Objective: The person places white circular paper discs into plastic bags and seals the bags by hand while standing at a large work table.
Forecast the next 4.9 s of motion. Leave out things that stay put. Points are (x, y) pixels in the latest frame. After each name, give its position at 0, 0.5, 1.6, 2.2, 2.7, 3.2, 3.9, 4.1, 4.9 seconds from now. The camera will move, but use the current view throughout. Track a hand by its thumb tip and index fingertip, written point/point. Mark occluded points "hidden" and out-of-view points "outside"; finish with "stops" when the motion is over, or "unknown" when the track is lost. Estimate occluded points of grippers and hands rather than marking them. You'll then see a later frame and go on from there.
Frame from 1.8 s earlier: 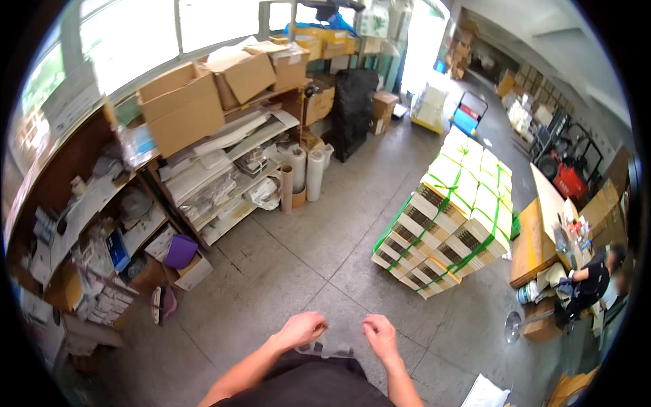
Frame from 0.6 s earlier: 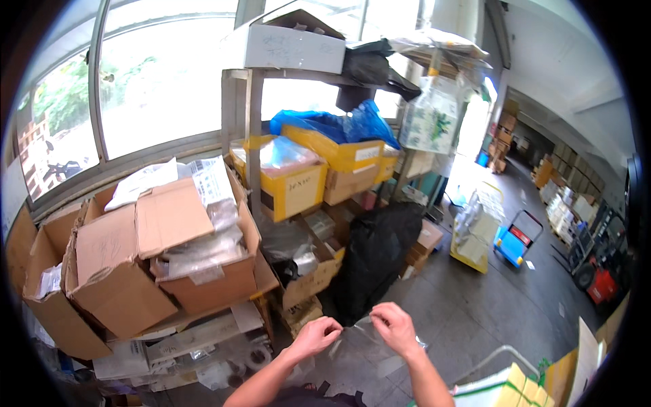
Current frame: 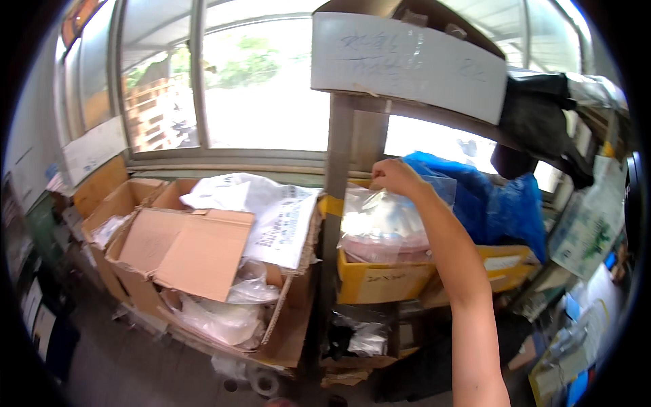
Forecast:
left hand: outside/(288, 405) outside outside outside unknown
right hand: (377, 182)/(377, 179) (397, 166)/(398, 153) (168, 402)/(174, 403) (113, 395)/(115, 395) (76, 381)/(80, 382) unknown

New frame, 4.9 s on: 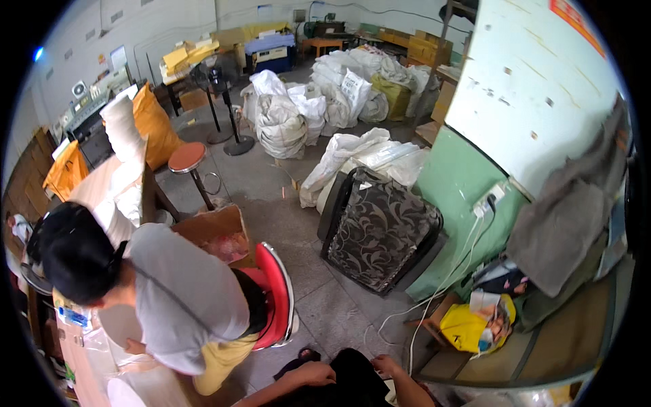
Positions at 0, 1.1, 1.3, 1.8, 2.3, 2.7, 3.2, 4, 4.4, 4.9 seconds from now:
left hand: (336, 384)/(336, 379) (270, 170)/(269, 176) (261, 161)/(260, 167) (294, 139)/(293, 143) (346, 98)/(347, 100) (378, 102)/(377, 105) (420, 106)/(418, 109) (446, 124)/(451, 132) (447, 134)/(451, 139) (448, 89)/(449, 91)
right hand: (369, 361)/(368, 362) (296, 176)/(299, 178) (301, 176)/(305, 180) (328, 137)/(329, 144) (357, 158)/(358, 160) (383, 147)/(384, 151) (415, 128)/(415, 131) (387, 95)/(385, 97) (388, 93)/(387, 94) (389, 99)/(385, 100)

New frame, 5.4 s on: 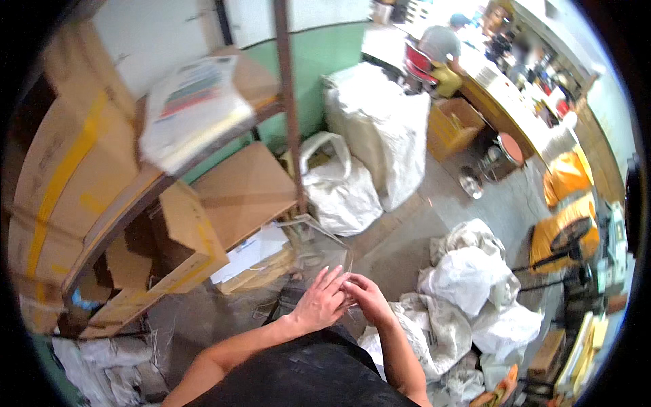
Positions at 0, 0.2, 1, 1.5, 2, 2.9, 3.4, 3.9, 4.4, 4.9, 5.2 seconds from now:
large clear plastic bag: (317, 254) (361, 241) (488, 181) (510, 151) (515, 139) (504, 106) (503, 106) (503, 106) (503, 107) (533, 110) (532, 125)
left hand: (346, 308)/(341, 296) (372, 280)/(370, 263) (468, 160)/(466, 165) (488, 141)/(486, 145) (495, 131)/(493, 134) (489, 105)/(488, 108) (488, 103)/(485, 104) (489, 103)/(486, 105) (492, 105)/(490, 106) (530, 103)/(531, 104) (528, 116)/(527, 117)
right hand: (347, 284)/(343, 275) (392, 261)/(387, 254) (501, 202)/(499, 203) (525, 160)/(524, 160) (525, 144)/(525, 144) (514, 121)/(517, 123) (507, 118)/(508, 117) (507, 121)/(508, 118) (506, 123)/(507, 123) (532, 127)/(526, 129) (536, 133)/(533, 136)

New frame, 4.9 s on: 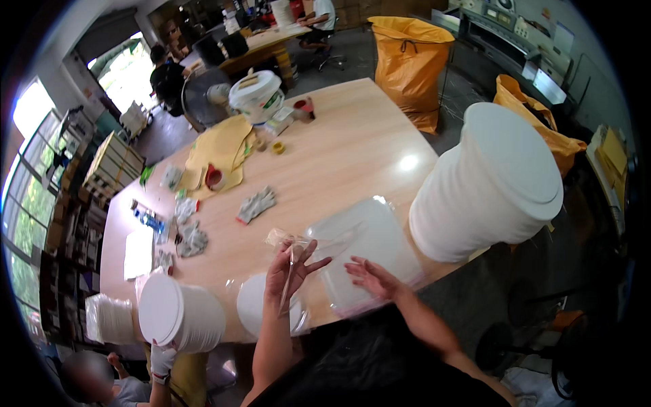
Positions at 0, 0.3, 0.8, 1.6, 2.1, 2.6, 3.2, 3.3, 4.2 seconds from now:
large clear plastic bag: (320, 249) (345, 246) (349, 266) (365, 265) (361, 257) (359, 256) (360, 258) (355, 252) (355, 252)
left hand: (290, 252)/(292, 241) (323, 249)/(322, 237) (319, 285)/(320, 284) (341, 310)/(333, 299) (333, 306)/(332, 303) (344, 315)/(337, 305) (513, 191)/(516, 168) (527, 191)/(525, 163) (516, 197)/(511, 157)
right hand: (365, 262)/(352, 258) (387, 254)/(379, 242) (385, 289)/(382, 291) (400, 295)/(404, 302) (400, 289)/(399, 298) (397, 289)/(402, 294) (411, 290)/(416, 288) (438, 280)/(441, 279) (540, 231)/(547, 222)

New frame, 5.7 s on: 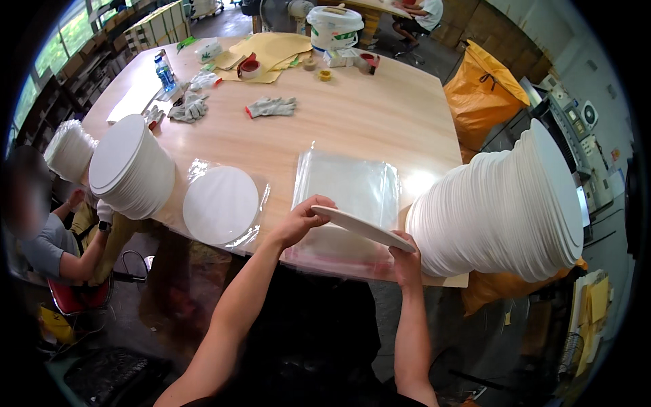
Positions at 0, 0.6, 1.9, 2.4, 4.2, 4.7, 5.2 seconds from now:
large clear plastic bag: (344, 203) (344, 203) (340, 212) (341, 214) hidden hidden (322, 218)
thin bunch of white paper discs: (363, 228) (369, 223) (338, 283) (343, 272) (332, 268) (321, 269) (314, 269)
left hand: (330, 217)/(334, 203) (337, 214)/(336, 204) (297, 255)/(301, 253) (324, 277)/(326, 267) unknown
right hand: (391, 246)/(394, 234) (391, 248)/(392, 241) (349, 310)/(345, 302) (351, 300)/(347, 292) (344, 304)/(336, 301) (336, 309)/(323, 310) (326, 309)/(314, 315)

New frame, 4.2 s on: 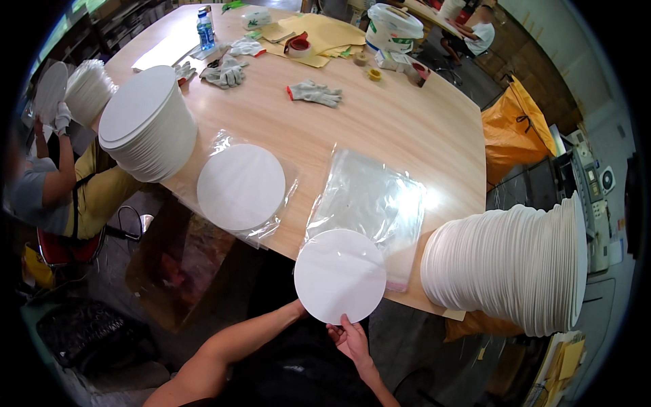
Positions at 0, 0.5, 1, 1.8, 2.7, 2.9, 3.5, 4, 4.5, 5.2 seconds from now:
large clear plastic bag: hidden hidden (346, 222) (349, 238) (345, 249) (345, 249) (346, 256) (341, 271) (328, 284) (338, 291)
thin bunch of white paper discs: (340, 276) (331, 276) (324, 275) (324, 293) (328, 301) (329, 301) (331, 292) (326, 299) (323, 297) (335, 295)
right hand: (346, 315)/(338, 310) (337, 319)/(324, 318) (328, 318)/(314, 321) (386, 316)/(381, 306) (366, 310)/(361, 301) (364, 319)/(360, 311) (357, 326)/(351, 318) (364, 304)/(361, 292) (345, 335)/(342, 325) (352, 342)/(348, 331)

